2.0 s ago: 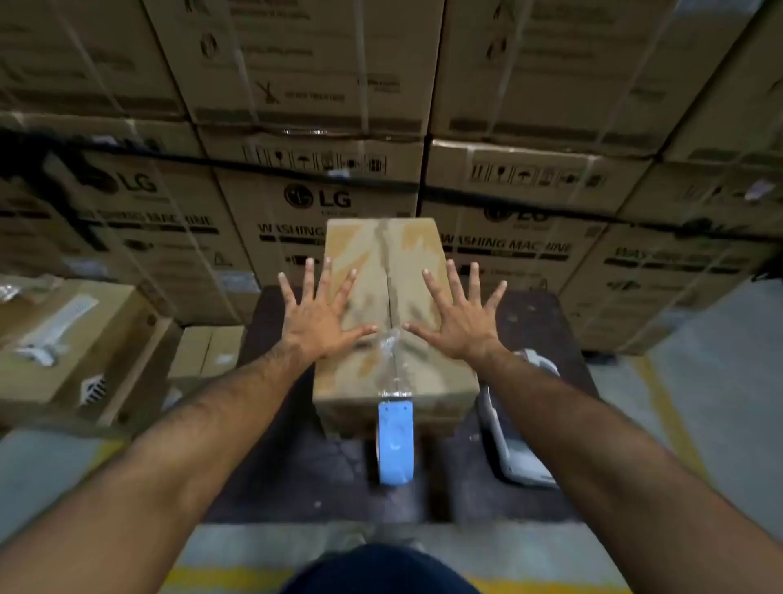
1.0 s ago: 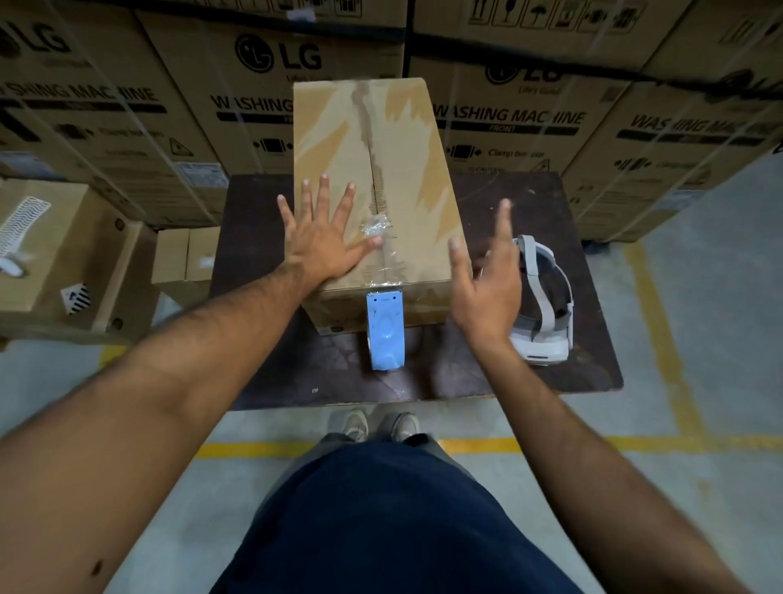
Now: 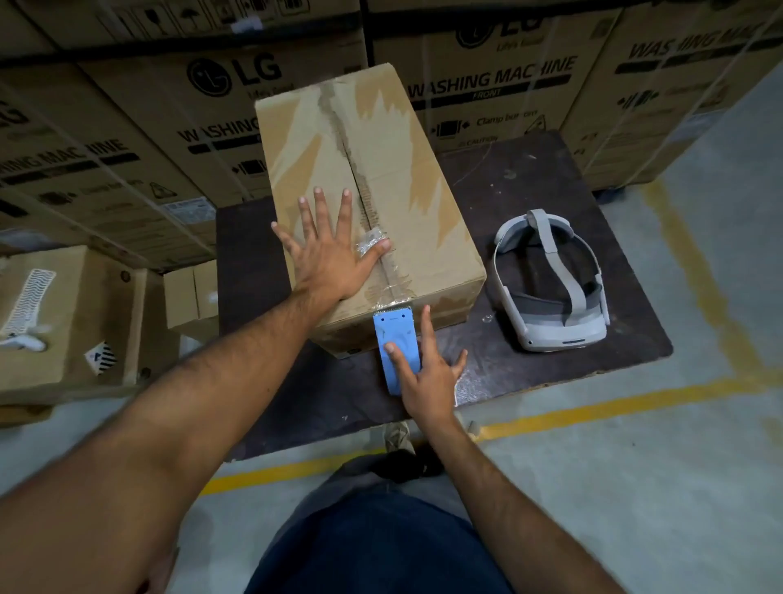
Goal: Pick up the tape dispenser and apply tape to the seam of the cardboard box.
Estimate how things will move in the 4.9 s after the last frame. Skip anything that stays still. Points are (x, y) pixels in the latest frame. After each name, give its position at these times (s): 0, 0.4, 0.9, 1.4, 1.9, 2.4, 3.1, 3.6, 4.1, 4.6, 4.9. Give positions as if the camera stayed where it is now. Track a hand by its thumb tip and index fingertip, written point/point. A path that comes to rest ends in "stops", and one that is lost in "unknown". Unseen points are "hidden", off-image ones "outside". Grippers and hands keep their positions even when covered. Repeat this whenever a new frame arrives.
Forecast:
blue tape dispenser with clear tape roll: (398, 349) (406, 360) (409, 367) (410, 373) (414, 368) (414, 371) (409, 364) (418, 362) (423, 367) (419, 370) (417, 362)
left hand: (387, 238)/(342, 192) (389, 242)/(338, 194) (391, 242)/(340, 195) (392, 244)/(343, 195) (391, 244)/(342, 194) (391, 243)/(343, 195) (389, 239)/(343, 194) (401, 297)/(388, 237) (404, 310)/(388, 242) (398, 331)/(367, 241) (405, 314)/(367, 224)
right hand: (395, 339)/(432, 305) (408, 350)/(431, 317) (416, 364)/(445, 329) (409, 371)/(429, 336) (421, 355)/(433, 327) (423, 342)/(429, 327) (415, 360)/(437, 320) (426, 360)/(445, 322) (429, 362)/(446, 324) (426, 365)/(446, 325) (425, 362)/(438, 321)

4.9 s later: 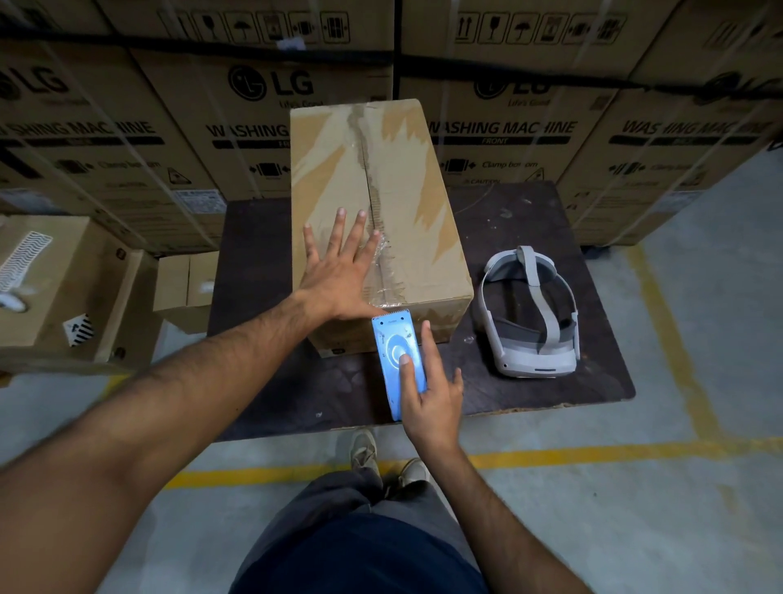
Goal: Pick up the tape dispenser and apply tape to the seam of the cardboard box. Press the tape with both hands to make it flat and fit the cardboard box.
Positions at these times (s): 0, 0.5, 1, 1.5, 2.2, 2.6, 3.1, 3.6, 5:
blue tape dispenser with clear tape roll: (399, 363) (384, 339) (343, 235) (344, 212) (368, 203) (370, 187) (369, 185) (369, 187) (381, 195)
left hand: (394, 317)/(371, 230) (385, 316)/(373, 237) (367, 246)/(380, 197) (340, 234)/(343, 206) (376, 219)/(349, 209) (386, 201)/(349, 205) (393, 192)/(353, 203) (380, 184)/(352, 207) (399, 222)/(386, 221)
right hand: (406, 359)/(424, 325) (396, 334)/(413, 297) (365, 230)/(364, 189) (340, 232)/(350, 184) (361, 216)/(367, 179) (364, 184)/(373, 133) (366, 166)/(365, 150) (371, 156)/(366, 150) (367, 128)/(370, 127)

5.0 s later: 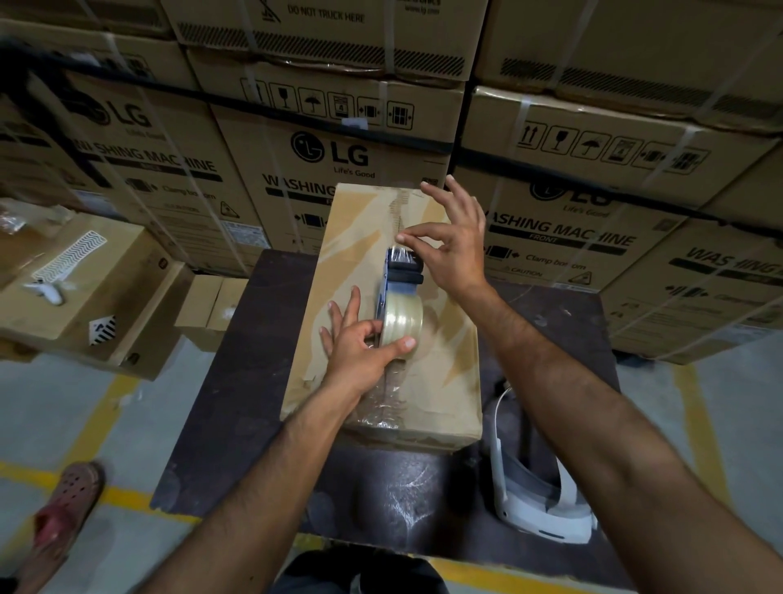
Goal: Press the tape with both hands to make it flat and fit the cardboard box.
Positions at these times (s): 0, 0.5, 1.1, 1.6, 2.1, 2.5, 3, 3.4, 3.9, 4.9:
left hand: (413, 340)/(399, 334) (406, 329)/(394, 324) (396, 265)/(377, 286) (384, 245)/(386, 247) (384, 246)/(385, 253) (382, 247)/(389, 249) (388, 244)/(387, 253) (388, 246)/(389, 253) (382, 244)/(390, 247) (389, 248)/(390, 248)
right hand: (400, 236)/(404, 234) (398, 233)/(402, 229) (387, 241)/(391, 235) (385, 241)/(388, 233) (387, 244)/(389, 238) (386, 242)/(389, 240) (384, 240)/(388, 234) (384, 249)/(386, 239) (387, 260)/(383, 248) (382, 247)/(388, 246)

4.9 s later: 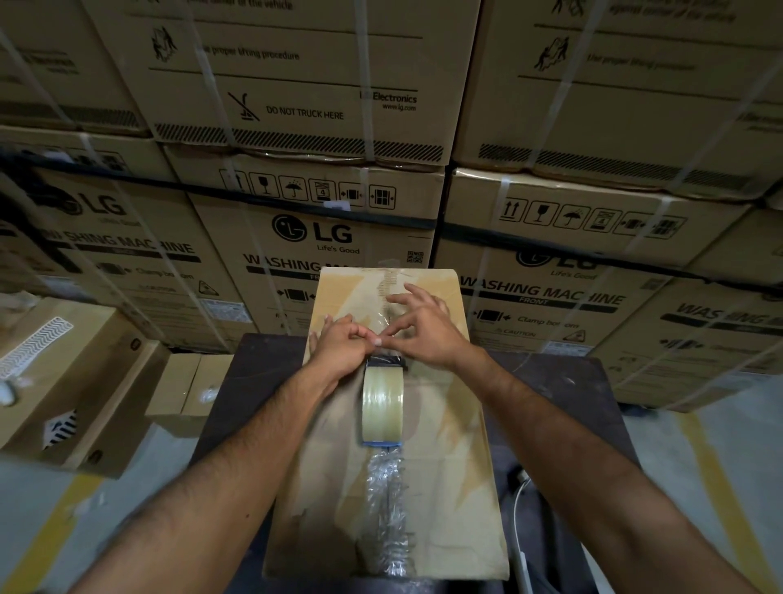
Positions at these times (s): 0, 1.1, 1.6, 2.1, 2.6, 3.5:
blue tape dispenser with clear tape roll: (382, 402) (386, 402) (384, 391) (364, 377) (371, 372) (498, 414)
left hand: (382, 341)/(382, 340) (374, 338)/(377, 340) (353, 332)/(359, 334) (357, 419)/(338, 376) (358, 464)/(341, 418) (355, 452)/(345, 407)
right hand: (374, 341)/(380, 337) (389, 344)/(387, 339) (416, 342)/(411, 337) (339, 387)/(355, 331) (366, 390)/(361, 341) (502, 421)/(501, 385)

